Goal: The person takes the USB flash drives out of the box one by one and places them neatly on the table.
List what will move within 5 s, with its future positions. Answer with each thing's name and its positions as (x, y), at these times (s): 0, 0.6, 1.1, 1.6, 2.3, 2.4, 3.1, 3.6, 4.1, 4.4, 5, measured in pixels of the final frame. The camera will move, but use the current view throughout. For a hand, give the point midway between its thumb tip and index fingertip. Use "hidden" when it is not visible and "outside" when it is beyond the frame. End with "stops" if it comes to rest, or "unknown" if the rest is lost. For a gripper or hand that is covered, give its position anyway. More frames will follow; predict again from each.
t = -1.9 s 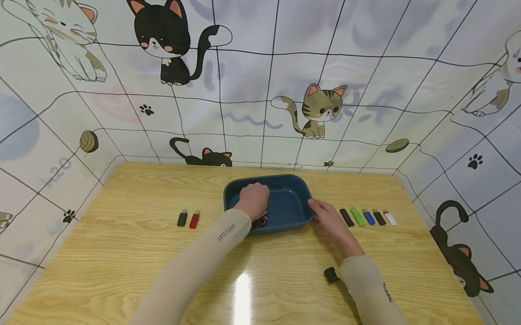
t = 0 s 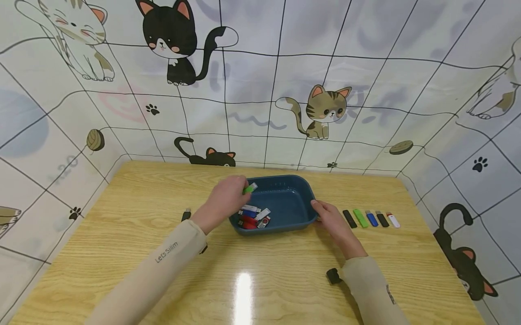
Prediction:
green USB flash drive: (249, 189) (219, 190) (191, 198) (177, 206) (173, 213) stops
left hand: (251, 194) (221, 195) (193, 202) (179, 212) (173, 221) (173, 221) (173, 215) (207, 191) (253, 203) (259, 205) (261, 207)

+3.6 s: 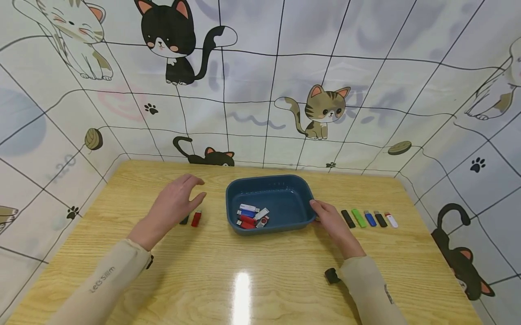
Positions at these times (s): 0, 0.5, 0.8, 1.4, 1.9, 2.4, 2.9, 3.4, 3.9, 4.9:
white USB flash drive: (249, 208) (249, 208) (249, 208) (254, 209) hidden hidden hidden hidden (244, 194) (187, 189)
left hand: (206, 191) (252, 203) (258, 205) (259, 207) (258, 207) (255, 208) (255, 208) (255, 202) (245, 197) (191, 195)

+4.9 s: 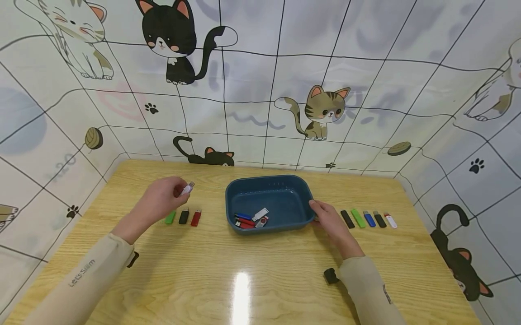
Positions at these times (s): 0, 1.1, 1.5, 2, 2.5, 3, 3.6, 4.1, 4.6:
white USB flash drive: (187, 189) (157, 208) (156, 213) (157, 213) (157, 214) (155, 217) stops
left hand: (190, 194) (160, 214) (157, 219) (158, 219) (159, 218) (161, 209) (197, 196) (238, 199) (263, 209)

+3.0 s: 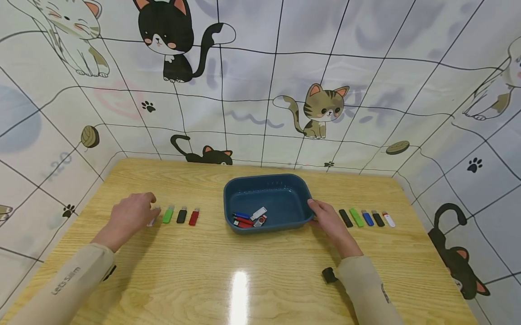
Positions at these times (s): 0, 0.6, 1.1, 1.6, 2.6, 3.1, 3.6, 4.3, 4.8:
dark red and silver swivel USB flash drive: (260, 221) (260, 221) (260, 221) (260, 221) (265, 218) hidden hidden (265, 212) (257, 206)
left hand: (159, 208) (195, 195) (236, 198) (262, 208) (269, 221) (268, 217) (270, 217) (267, 215) (263, 209)

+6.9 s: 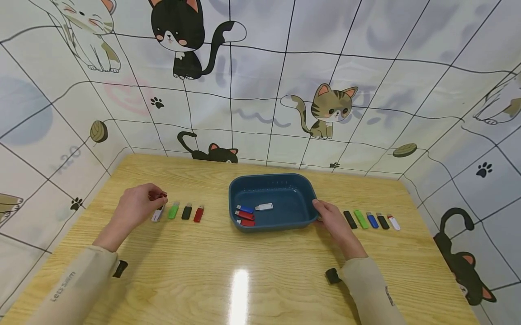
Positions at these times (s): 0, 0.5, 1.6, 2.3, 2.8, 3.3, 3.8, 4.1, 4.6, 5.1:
dark red and silver swivel USB flash drive: (160, 195) (144, 202) (144, 211) stops
left hand: (168, 200) (151, 206) (148, 203) (208, 185) (246, 193) (264, 202) (268, 206) (268, 206) (269, 210) (263, 206)

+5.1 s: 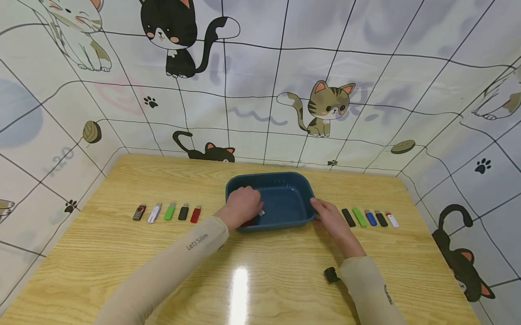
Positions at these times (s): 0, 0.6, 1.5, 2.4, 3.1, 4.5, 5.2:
white USB flash drive: (261, 212) (264, 210) (267, 206) (259, 196) (227, 188) (199, 190) (201, 191)
left hand: (261, 205) (269, 205) (268, 206) (260, 198) (231, 190) (203, 192) (203, 198)

